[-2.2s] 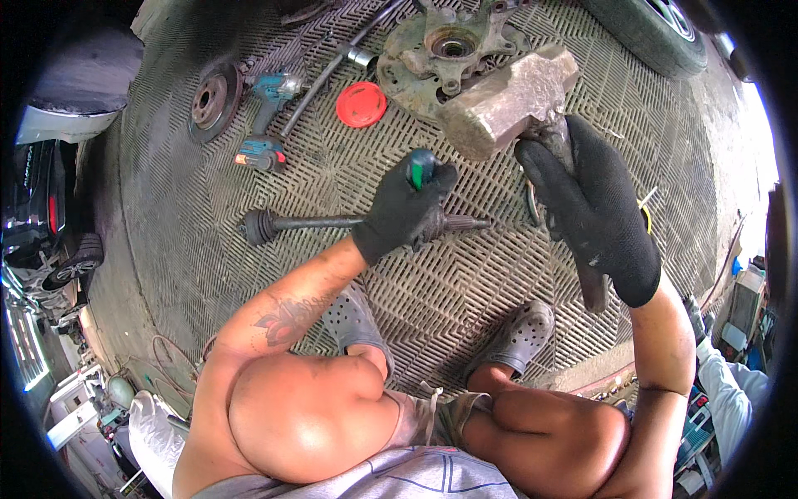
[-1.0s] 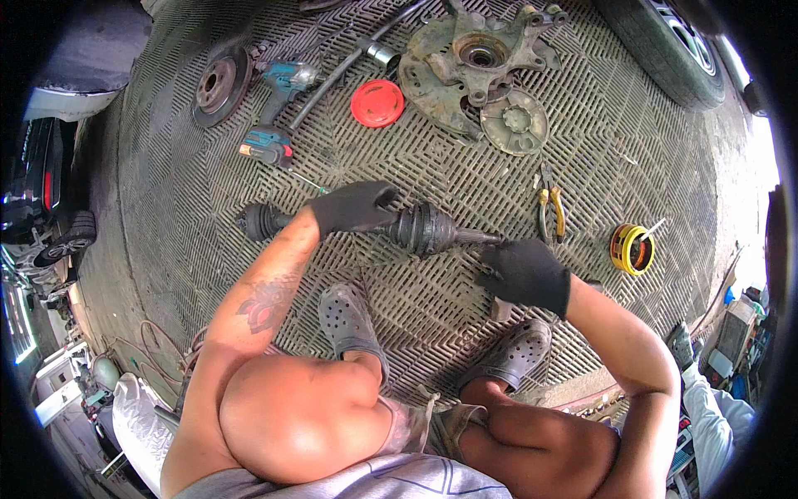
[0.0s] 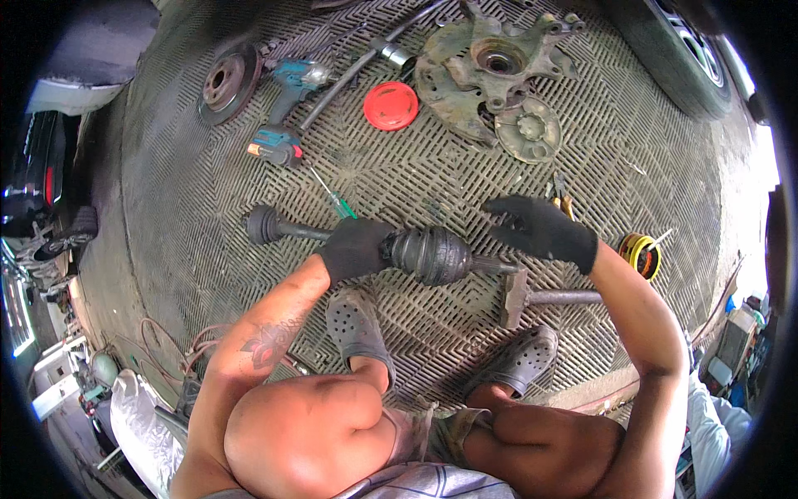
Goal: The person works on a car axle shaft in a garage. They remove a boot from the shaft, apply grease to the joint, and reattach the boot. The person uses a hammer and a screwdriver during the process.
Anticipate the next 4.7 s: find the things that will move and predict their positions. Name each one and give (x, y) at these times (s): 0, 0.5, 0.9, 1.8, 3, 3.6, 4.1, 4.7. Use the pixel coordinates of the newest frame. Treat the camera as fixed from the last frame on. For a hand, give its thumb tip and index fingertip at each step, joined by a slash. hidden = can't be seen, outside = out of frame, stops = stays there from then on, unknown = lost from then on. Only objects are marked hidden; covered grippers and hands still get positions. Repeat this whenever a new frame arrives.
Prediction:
green-handled screwdriver: (334, 197) (334, 197) (334, 197) (334, 197) (334, 197) (349, 200) (448, 124) (548, 230)
car axle shaft: (380, 246) (393, 221) (404, 219) (387, 243) (387, 234) (395, 231) (422, 221) (409, 231)
black ribbed rubber boot: (418, 252) (441, 218) (451, 216) (455, 260) (457, 246) (459, 237) (464, 223) (456, 235)
left hand: (391, 257)/(388, 245) (412, 252)/(418, 176) (397, 218)/(403, 186) (461, 281)/(468, 227) (446, 255)/(441, 236) (356, 194)/(327, 207) (432, 171)/(411, 163) (382, 237)/(363, 224)
right hand: (495, 235)/(489, 211) (487, 247)/(504, 238) (492, 240)/(495, 230) (501, 274)/(505, 265) (497, 259)/(501, 247) (516, 250)/(510, 238) (471, 230)/(471, 171) (553, 262)/(551, 250)

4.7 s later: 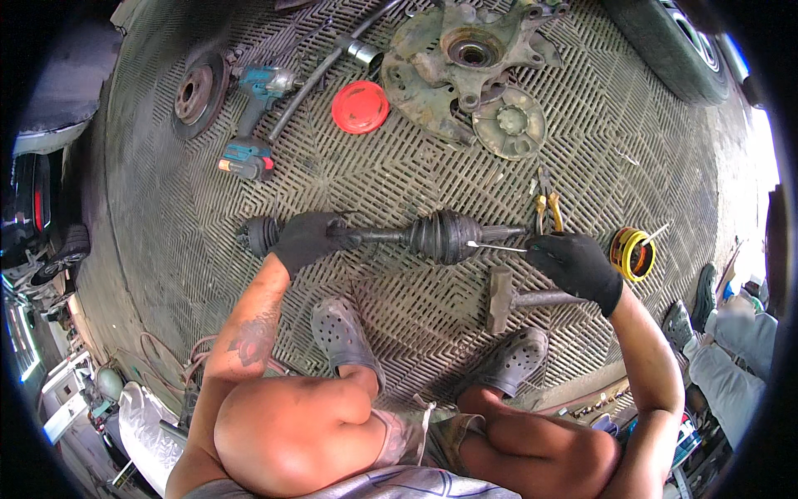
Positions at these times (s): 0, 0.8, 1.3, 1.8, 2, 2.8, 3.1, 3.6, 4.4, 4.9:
green-handled screwdriver: (517, 249) (505, 233) (499, 240) (480, 244) (486, 251) (472, 270) (461, 254) (446, 223) (540, 188) (584, 172)
car axle shaft: (384, 235) (379, 237) (380, 236) (371, 236) (376, 237) (385, 239) (383, 236) (373, 244) (371, 244) (377, 240)
left hand: (355, 244)/(337, 232) (355, 246)/(338, 234) (355, 245)/(339, 230) (348, 248)/(333, 236) (353, 247)/(337, 236) (370, 247)/(355, 233) (367, 247)/(353, 234) (449, 251)/(428, 211) (453, 261)/(449, 213) (451, 255)/(446, 205)
right hand: (536, 262)/(534, 249) (527, 247)/(521, 221) (516, 252)/(512, 226) (497, 252)/(488, 230) (501, 265)/(493, 238) (479, 316)/(478, 275) (465, 289)/(462, 269) (459, 224)/(441, 206) (417, 243)/(413, 225) (607, 177)/(598, 158)

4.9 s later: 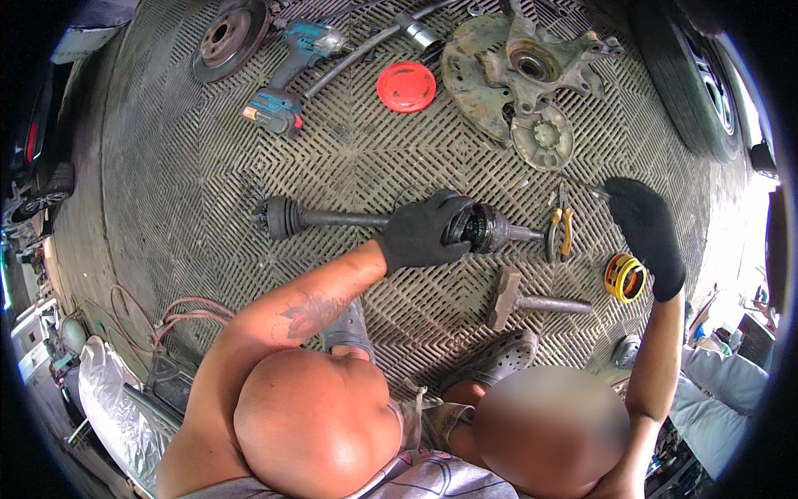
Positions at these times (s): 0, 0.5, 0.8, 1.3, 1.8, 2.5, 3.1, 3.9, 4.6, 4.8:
green-handled screwdriver: (601, 193) (594, 211) stops
car axle shaft: (393, 222) (383, 224) (387, 222) (375, 234) (420, 245) (407, 240) (391, 222) (393, 217) (395, 230) (398, 224)
black ribbed rubber boot: (454, 226) (445, 224) (449, 224) (438, 240) (383, 248) (355, 242) (330, 197) (337, 196) (344, 201) (352, 203)
left hand: (462, 249)/(465, 200) (450, 235)/(454, 198) (453, 240)/(465, 197) (440, 262)/(446, 219) (397, 263)/(397, 230) (370, 212)/(425, 223) (380, 188)/(403, 194) (384, 187)/(411, 195) (383, 197)/(405, 205) (391, 197)/(409, 205)
right hand: (618, 202)/(612, 184) (554, 230)/(554, 191) (496, 233)/(496, 212) (505, 253)/(511, 237) (538, 248)/(541, 232) (509, 258)/(511, 240) (499, 295)/(496, 249) (501, 300)/(491, 249) (494, 309)/(480, 261) (492, 289)/(480, 253)

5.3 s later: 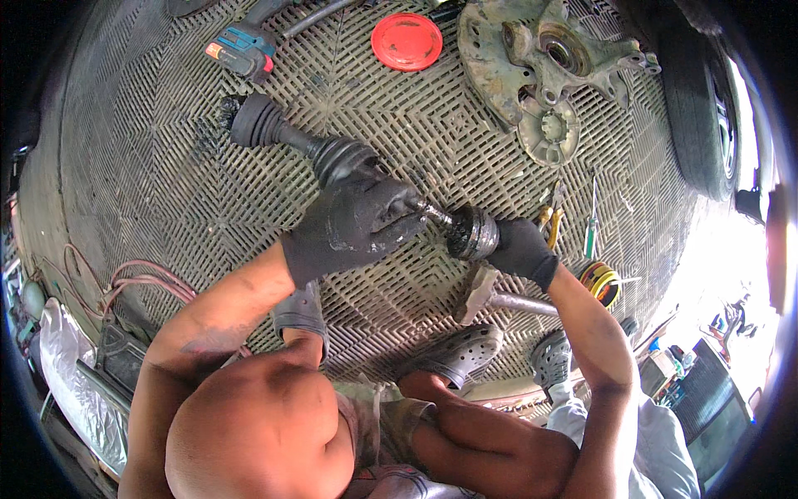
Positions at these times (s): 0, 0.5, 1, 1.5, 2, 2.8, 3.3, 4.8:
car axle shaft: (372, 183) (376, 167) (370, 156) (381, 245) (397, 269) (395, 257) (380, 246) (366, 238)
black ribbed rubber boot: (342, 162) (339, 138) (349, 146) (328, 221) (347, 247) (348, 231) (344, 216) (316, 214)
left hand: (416, 228)/(409, 198) (387, 200)/(405, 160) (332, 150)/(334, 120) (313, 218)/(302, 197) (336, 256)/(327, 237) (343, 245)/(343, 221) (320, 226)/(326, 200) (319, 231)/(319, 197)
right hand: (480, 256)/(484, 236) (500, 241)/(508, 220) (480, 234)/(492, 221) (488, 320)/(490, 278) (502, 314)/(514, 288) (498, 330)/(493, 287) (483, 331)/(474, 284) (475, 315)/(472, 275)

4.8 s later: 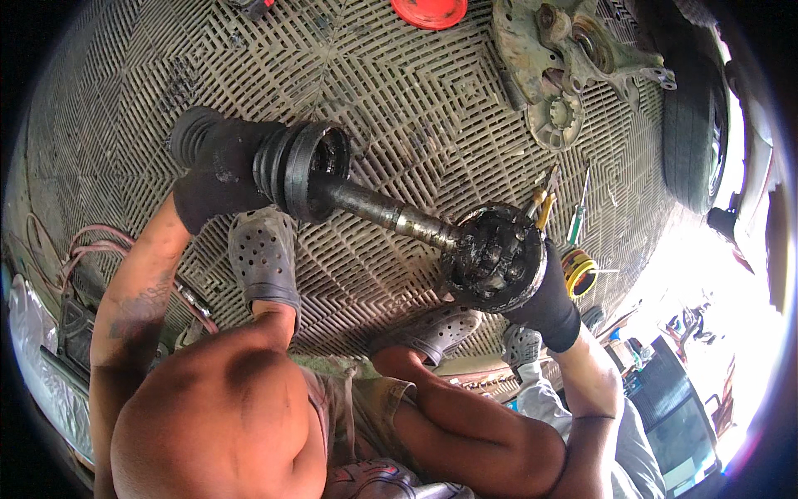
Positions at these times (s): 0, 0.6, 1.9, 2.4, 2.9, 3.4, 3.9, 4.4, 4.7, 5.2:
car axle shaft: (359, 202) (353, 203) (360, 158) (424, 233) (403, 220) (372, 176) (365, 170) (369, 170) (361, 171) (357, 172)
black ribbed rubber boot: (304, 171) (300, 173) (365, 161) (414, 172) (389, 178) (385, 178) (392, 182) (396, 183) (389, 187) (387, 187)
left hand: (305, 191)/(309, 152) (299, 204)/(305, 156) (296, 113)/(329, 76) (340, 392)/(345, 347) (328, 433)/(309, 383) (339, 173)/(344, 153) (338, 159)/(344, 144) (341, 153)/(347, 138) (335, 159)/(339, 145) (326, 158)/(334, 142)
right hand: (469, 293)/(470, 252) (468, 292)/(467, 253) (459, 276)/(462, 253) (436, 383)/(399, 358) (454, 347)/(430, 303) (482, 284)/(480, 263) (497, 274)/(500, 256) (497, 280)/(499, 260) (489, 283)/(490, 262) (486, 282)/(487, 260)

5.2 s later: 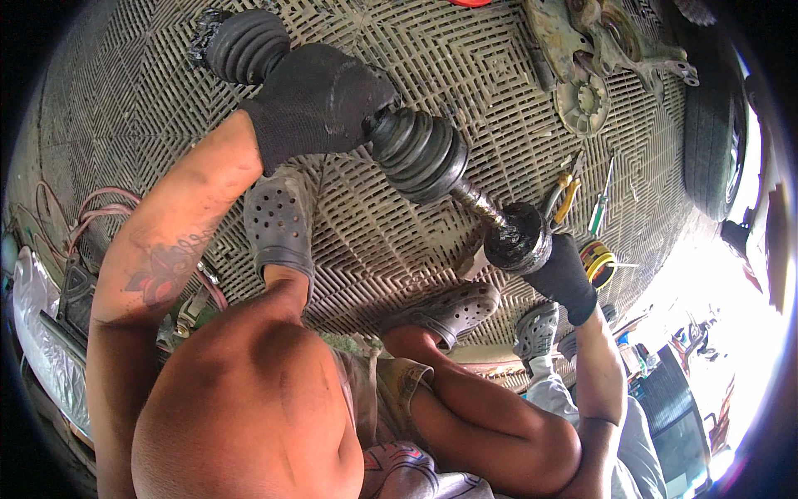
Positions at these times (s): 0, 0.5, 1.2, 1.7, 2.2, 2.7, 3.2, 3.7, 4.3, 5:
car axle shaft: (389, 137) (396, 110) (405, 116) (392, 115) (393, 114) (399, 121) (398, 101) (526, 92) (667, 198) (620, 117)
black ribbed rubber boot: (419, 155) (407, 119) (401, 113) (402, 118) (403, 117) (372, 106) (403, 102) (533, 159) (641, 254) (594, 194)
left hand: (360, 118)/(369, 103) (364, 102)/(378, 88) (369, 131)/(374, 101) (323, 80)/(353, 94) (380, 83)/(395, 98) (338, 61)/(362, 80) (342, 40)/(352, 48) (573, 122)/(561, 113) (679, 238)/(670, 226) (700, 214)/(679, 229)
right hand: (509, 263)/(512, 242) (509, 198)/(517, 188) (530, 202)/(542, 177) (526, 202)/(529, 183) (521, 197)/(528, 186) (616, 257)/(634, 235) (514, 237)/(542, 198) (487, 190)/(556, 128) (608, 283)/(661, 210) (523, 203)/(545, 188)

